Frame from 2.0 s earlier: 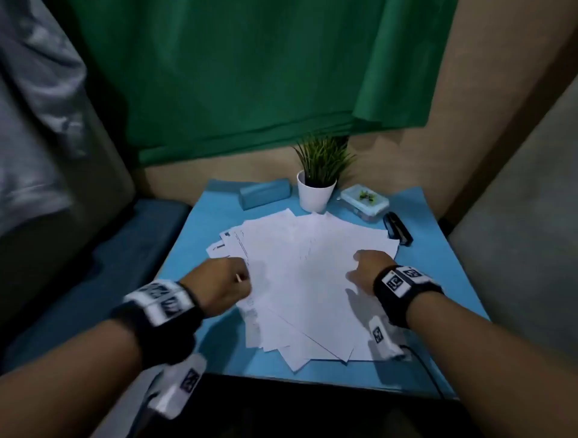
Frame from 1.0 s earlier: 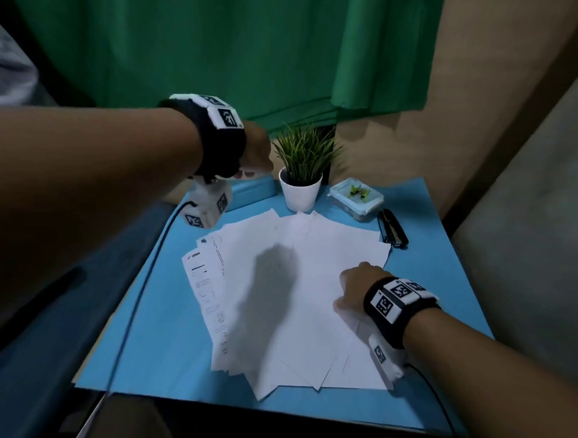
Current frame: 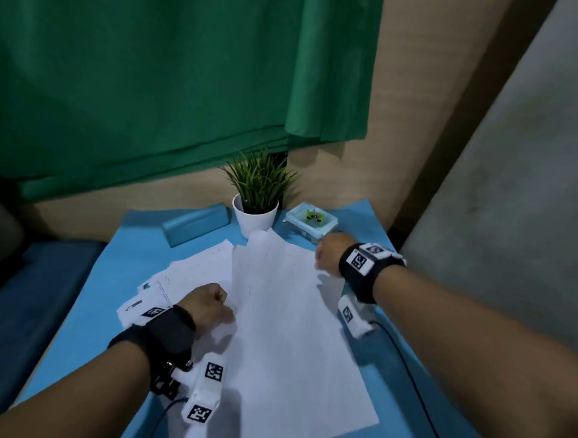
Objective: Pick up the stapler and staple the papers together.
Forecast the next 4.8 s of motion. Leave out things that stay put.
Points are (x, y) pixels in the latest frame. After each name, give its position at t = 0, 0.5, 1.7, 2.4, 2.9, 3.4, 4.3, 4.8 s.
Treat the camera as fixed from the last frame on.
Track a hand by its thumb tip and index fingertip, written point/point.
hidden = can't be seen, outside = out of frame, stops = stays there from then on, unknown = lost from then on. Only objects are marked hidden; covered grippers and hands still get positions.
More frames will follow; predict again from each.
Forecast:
green staple remover: (314, 217) hidden (245, 338) (254, 342) (249, 347) (251, 342) (272, 333) (280, 320)
bunch of white paper sheets: (294, 330) (288, 336) (266, 329) (262, 315) (261, 306) (259, 314) (266, 340) (268, 345)
left hand: (230, 320)/(224, 309) (228, 338)/(235, 315) (227, 356)/(236, 340) (236, 358)/(244, 343) (237, 369)/(252, 349) (238, 362)/(249, 350) (228, 356)/(233, 351) (226, 351)/(212, 362)
right hand: (317, 261)/(322, 260) (310, 219)/(315, 216) (247, 331)/(253, 326) (241, 360)/(255, 340) (241, 356)/(264, 350) (239, 355)/(255, 350) (268, 350)/(269, 330) (274, 336)/(277, 314)

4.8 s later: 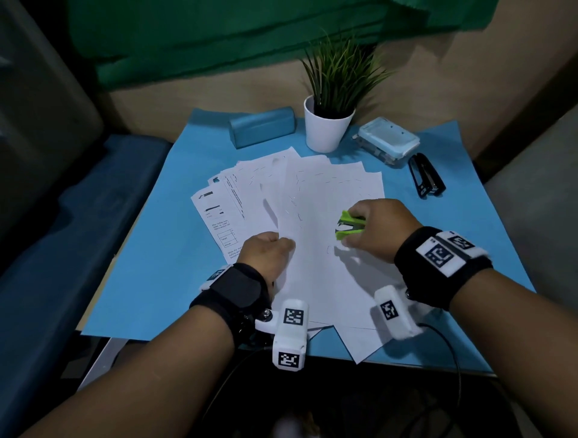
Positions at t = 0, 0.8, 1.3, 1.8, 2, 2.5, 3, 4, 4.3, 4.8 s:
green staple remover: (350, 226) (313, 232) (316, 230) (326, 240) (325, 241) (315, 236) (313, 235) (328, 232) (334, 231) (324, 228)
bunch of white paper sheets: (332, 248) (329, 225) (325, 231) (332, 238) (331, 241) (326, 232) (326, 234) (330, 240) stops
left hand: (293, 245)/(282, 250) (303, 256)/(316, 238) (298, 257)/(313, 244) (303, 239)/(307, 252) (305, 229)/(300, 243) (302, 251)/(281, 252) (302, 260)/(290, 259) (299, 260)/(286, 254) (298, 260)/(285, 254) (313, 244)/(293, 245)
right hand: (342, 239)/(346, 220) (303, 241)/(325, 236) (314, 246)/(326, 244) (319, 254)/(327, 240) (319, 255)/(329, 241) (305, 247)/(327, 239) (308, 242)/(322, 237) (325, 239)/(328, 239) (326, 245)/(330, 235) (315, 239)/(331, 231)

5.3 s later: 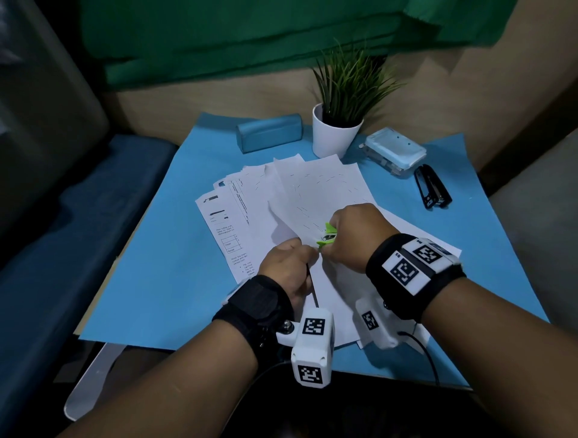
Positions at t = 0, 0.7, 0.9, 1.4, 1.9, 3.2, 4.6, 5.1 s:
green staple remover: (328, 236) (332, 237) (342, 240) (335, 234) (327, 233) (329, 234) (333, 242) (315, 245)
bunch of white paper sheets: (341, 242) (340, 250) (339, 250) (339, 253) (339, 253) (342, 256) (347, 265) (345, 266)
left hand: (313, 263)/(307, 265) (312, 265)/(294, 265) (310, 264)/(292, 259) (308, 249)/(298, 247) (305, 260)/(296, 256) (304, 263)/(299, 256) (295, 260)/(297, 254) (301, 265)/(304, 258)
right hand: (324, 244)/(340, 241) (330, 254)/(338, 250) (340, 250)/(344, 247) (326, 249)/(331, 235) (319, 245)/(337, 239) (326, 250)/(328, 246) (326, 256)/(340, 246) (309, 256)/(327, 249)

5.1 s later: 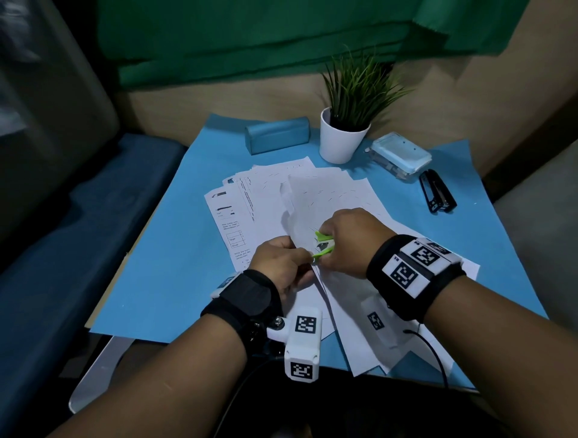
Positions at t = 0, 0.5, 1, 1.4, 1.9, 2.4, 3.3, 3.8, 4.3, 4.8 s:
green staple remover: (323, 245) (320, 244) (326, 239) (327, 239) (336, 238) (321, 232) (322, 233) (339, 245) (314, 234) (312, 236)
bunch of white paper sheets: (352, 266) (349, 264) (346, 266) (346, 265) (341, 267) (341, 269) (346, 272) stops
left hand: (308, 264)/(311, 258) (314, 263)/(316, 252) (303, 258)/(304, 250) (308, 251)/(309, 246) (295, 257)/(299, 242) (298, 253)/(300, 247) (299, 252)/(297, 247) (294, 237)/(295, 236) (304, 260)/(307, 235) (305, 260)/(309, 242)
right hand: (317, 256)/(335, 249) (312, 250)/(323, 244) (321, 250)/(323, 244) (320, 252)/(322, 242) (327, 256)/(328, 233) (314, 243)/(330, 233) (319, 243)/(319, 239) (331, 259)/(343, 249) (304, 243)/(321, 235) (306, 242)/(326, 240)

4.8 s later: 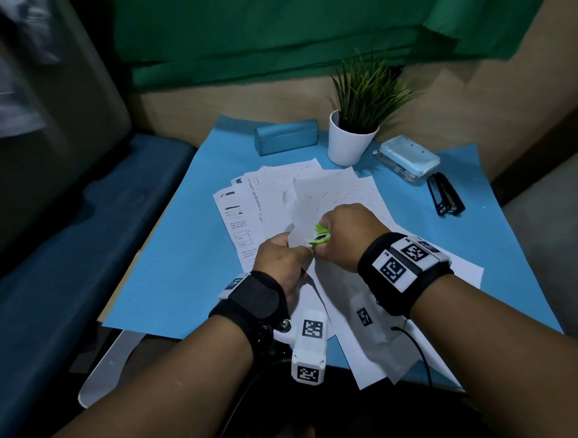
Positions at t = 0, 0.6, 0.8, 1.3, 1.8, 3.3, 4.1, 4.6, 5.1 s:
green staple remover: (321, 236) (331, 236) (338, 239) (333, 236) (324, 237) (330, 245) (310, 243) (317, 244) (335, 251)
bunch of white paper sheets: (354, 274) (353, 276) (353, 278) (354, 277) (354, 276) (351, 276) (348, 235) (352, 237) (353, 245)
left hand: (313, 260)/(317, 242) (305, 257)/(308, 248) (304, 258)/(308, 247) (315, 250)/(317, 236) (321, 255)/(321, 237) (298, 243)/(297, 245) (301, 269)/(305, 249) (301, 270)/(307, 255) (300, 263)/(301, 259)
right hand: (314, 242)/(335, 239) (324, 246)/(326, 240) (333, 246)/(334, 240) (326, 248)/(342, 243) (315, 245)/(338, 242) (320, 261)/(324, 242) (299, 255)/(317, 246) (306, 255)/(318, 251) (324, 267)/(328, 251)

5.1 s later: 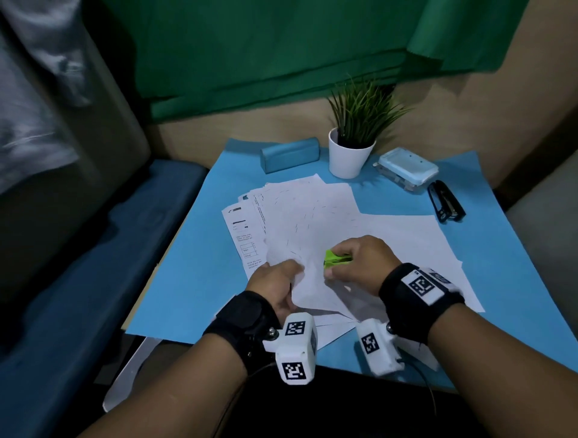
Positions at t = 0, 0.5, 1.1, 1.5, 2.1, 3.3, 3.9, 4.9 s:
green staple remover: (336, 259) (315, 251) (320, 250) (323, 253) (342, 257) (317, 254) (334, 256) (317, 266)
bunch of white paper sheets: (352, 253) (350, 250) (355, 240) (355, 249) (356, 255) (361, 251) (359, 253) (361, 248)
left hand: (302, 271)/(304, 268) (294, 259)/(296, 258) (309, 263)/(313, 252) (302, 271)/(304, 263) (300, 265)/(299, 266) (306, 265)/(301, 270) (304, 263)/(301, 265) (307, 274)/(312, 265)
right hand: (326, 274)/(330, 259) (304, 262)/(318, 254) (309, 258)/(328, 256) (314, 266)/(321, 258) (332, 272)/(334, 260) (309, 264)/(327, 263) (324, 268)/(332, 266) (312, 276)/(329, 275)

